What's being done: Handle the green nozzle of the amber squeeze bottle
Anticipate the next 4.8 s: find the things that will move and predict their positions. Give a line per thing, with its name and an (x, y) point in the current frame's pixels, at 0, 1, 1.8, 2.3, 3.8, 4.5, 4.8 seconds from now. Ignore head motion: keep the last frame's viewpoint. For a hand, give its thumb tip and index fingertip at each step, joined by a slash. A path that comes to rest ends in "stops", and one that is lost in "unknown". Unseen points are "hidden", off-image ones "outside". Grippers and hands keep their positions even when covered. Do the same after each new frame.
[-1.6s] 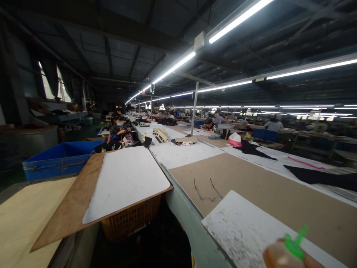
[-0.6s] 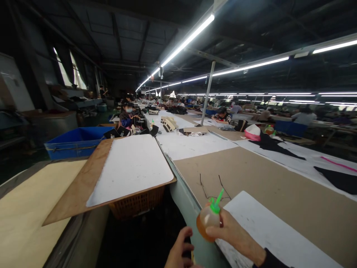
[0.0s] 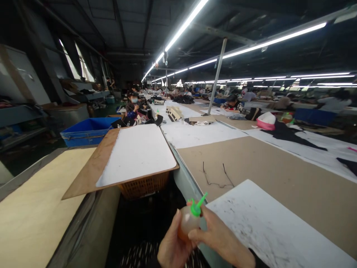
amber squeeze bottle: (190, 225) (172, 251) (180, 237) (190, 236) (219, 258) outside outside
green nozzle cap: (197, 208) (182, 220) (188, 216) (200, 216) (223, 224) (229, 232) (230, 235)
left hand: (179, 212)/(192, 211) (170, 257)/(181, 230) (179, 239)/(178, 220) (197, 241)/(190, 222) (232, 256)/(227, 243) outside/(237, 256) outside/(240, 261)
right hand: (197, 239)/(188, 209) (178, 226)/(177, 225) (181, 213)/(182, 221) (197, 208)/(196, 222) (215, 211)/(222, 229) (220, 216)/(230, 237) (221, 218)/(231, 240)

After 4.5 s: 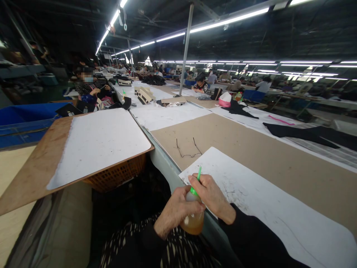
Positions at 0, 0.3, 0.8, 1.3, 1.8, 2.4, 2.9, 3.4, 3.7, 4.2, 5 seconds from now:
amber squeeze bottle: (192, 215) (193, 219) (192, 226) (191, 210) (189, 203) (187, 203) (198, 204) (201, 200) (202, 203) (210, 187) (203, 176)
green nozzle cap: (196, 185) (197, 187) (197, 190) (199, 188) (197, 183) (194, 183) (207, 186) (210, 182) (214, 185) (215, 172) (205, 169)
left hand: (203, 208)/(202, 199) (202, 212)/(204, 202) (190, 212)/(203, 211) (191, 203)/(201, 195) (188, 199)/(185, 191) (181, 190)/(192, 195) (190, 189)/(199, 192) (192, 189)/(200, 191) (198, 187)/(213, 206) (217, 195)/(207, 178) (208, 181)/(207, 172)
right hand: (189, 175)/(197, 188) (190, 177)/(198, 190) (189, 180)/(198, 195) (192, 176)/(200, 191) (193, 171)/(197, 186) (188, 174)/(196, 186) (202, 175)/(208, 190) (204, 174)/(211, 187) (207, 176)/(215, 189) (210, 163)/(215, 176) (201, 164)/(206, 171)

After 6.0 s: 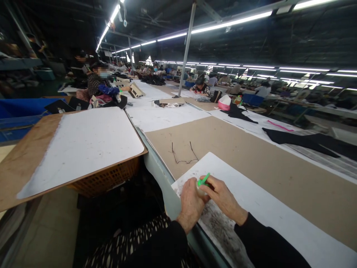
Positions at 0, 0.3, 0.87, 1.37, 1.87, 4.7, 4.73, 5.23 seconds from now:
amber squeeze bottle: (200, 191) (198, 190) (197, 194) (199, 195) hidden (199, 183) stops
green nozzle cap: (202, 181) (201, 180) (203, 182) (205, 183) (203, 175) (204, 174) stops
left hand: (207, 196)/(199, 186) (205, 196)/(201, 184) (206, 204)/(213, 184) (207, 208)/(213, 190) unknown
right hand: (201, 185)/(201, 186) (202, 184)/(205, 189) (205, 185)/(201, 187) (206, 187)/(200, 186) (204, 178)/(203, 180) (204, 174)/(202, 179) stops

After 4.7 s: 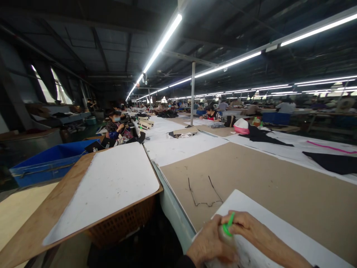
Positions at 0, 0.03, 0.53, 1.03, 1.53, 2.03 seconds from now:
amber squeeze bottle: (225, 240) (225, 238) (230, 241) (230, 241) (233, 243) (236, 245)
green nozzle cap: (228, 226) (227, 225) (231, 225) (233, 226) (232, 227) (252, 199)
left hand: (242, 266)/(227, 223) (242, 266)/(227, 223) (240, 254)/(232, 229) (241, 261)/(234, 226) (245, 250)/(233, 229) outside/(232, 226)
right hand: (228, 227)/(227, 235) (228, 226)/(226, 232) (231, 228)/(230, 234) (233, 227)/(231, 233) (233, 226)/(236, 236) (249, 204)/(242, 202)

